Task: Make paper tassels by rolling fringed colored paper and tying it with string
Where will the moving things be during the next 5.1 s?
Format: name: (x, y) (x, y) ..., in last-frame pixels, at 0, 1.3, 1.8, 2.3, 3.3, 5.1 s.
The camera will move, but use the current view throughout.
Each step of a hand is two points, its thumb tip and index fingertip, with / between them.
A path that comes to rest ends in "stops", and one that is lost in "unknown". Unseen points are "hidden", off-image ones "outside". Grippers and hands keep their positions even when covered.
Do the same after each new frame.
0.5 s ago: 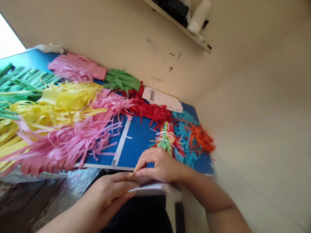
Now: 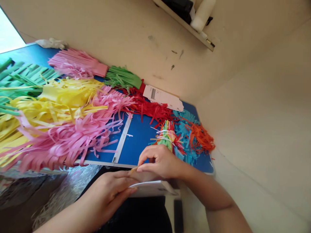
white printed paper pouch: (153, 188) (146, 186) (147, 188) (148, 177) (150, 162) (140, 165)
brown backing paper sheet: (141, 175) (130, 169) (127, 169) (143, 161) (165, 149) hidden
left hand: (135, 188)/(141, 192) (132, 182)/(131, 190) unknown
right hand: (135, 170)/(137, 169) (133, 172)/(133, 172) (130, 171)/(131, 169) (147, 142)/(149, 144) (141, 172)/(142, 173) (197, 163)/(198, 161)

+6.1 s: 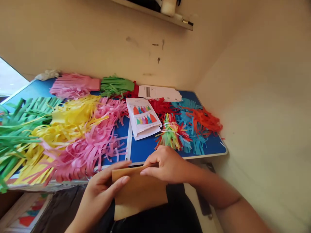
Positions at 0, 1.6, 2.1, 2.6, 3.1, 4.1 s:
white printed paper pouch: (143, 118) (143, 118) (143, 118) (143, 118) (144, 112) (137, 120)
brown backing paper sheet: (139, 191) hidden (154, 177) (167, 168) (203, 120) (203, 120)
multicolored tassel bundle tied with string: (171, 131) (171, 131) (171, 131) (171, 131) (171, 131) (165, 152)
right hand: (141, 174)/(143, 175) (177, 154)/(169, 145) (174, 159)/(170, 158) (188, 139)/(185, 141) (172, 122)/(179, 112) (173, 146)/(175, 132)

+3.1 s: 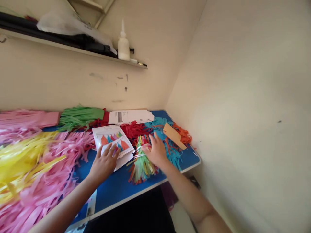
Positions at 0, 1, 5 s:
white printed paper pouch: (114, 142) (105, 154) (120, 216)
multicolored tassel bundle tied with string: (142, 159) (138, 185) (122, 215)
left hand: (113, 159)/(120, 150) (122, 168)/(126, 157) (117, 222)/(115, 213)
right hand: (144, 147)/(150, 135) (144, 176)/(144, 158) (138, 227)/(137, 203)

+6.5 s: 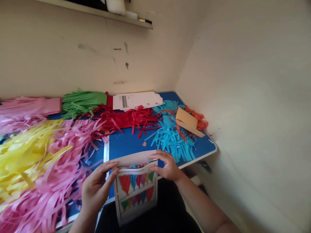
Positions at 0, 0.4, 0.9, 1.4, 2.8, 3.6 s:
white printed paper pouch: (137, 188) (137, 190) (137, 193) (137, 193) (135, 196) (146, 195)
left hand: (116, 170)/(116, 165) (116, 171)/(116, 162) (126, 174)/(123, 170) (128, 174)/(127, 170) (122, 177)/(128, 174) (146, 171)/(145, 165)
right hand: (149, 169)/(148, 158) (149, 169)/(150, 149) (150, 167)/(153, 165) (148, 165)/(145, 162) (132, 175)/(129, 176) (154, 168)/(148, 164)

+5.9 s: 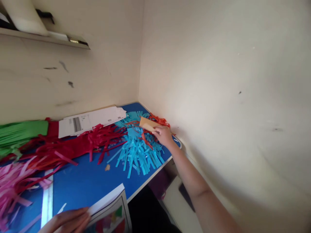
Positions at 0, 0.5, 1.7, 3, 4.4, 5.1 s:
white printed paper pouch: hidden (117, 228) (117, 228) (117, 228) (122, 209) (128, 193)
brown backing paper sheet: (149, 125) (117, 198) (83, 195) (92, 189) (136, 127) (136, 127)
right hand: (152, 133)/(152, 133) (108, 183)/(99, 173) unknown

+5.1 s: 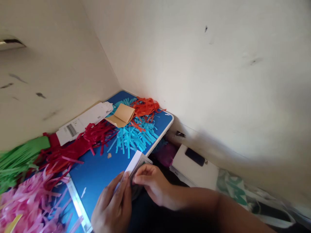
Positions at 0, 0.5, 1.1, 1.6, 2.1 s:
white printed paper pouch: (136, 168) (139, 169) (138, 169) (137, 171) (132, 176)
left hand: (126, 184)/(128, 172) (131, 186)/(132, 174) (129, 188)/(134, 174) (131, 189)/(132, 168) (122, 189)/(123, 179)
right hand: (133, 184)/(137, 179) (133, 175)/(137, 176) (133, 177)/(137, 176) (131, 182)/(140, 170) (141, 170)/(138, 160)

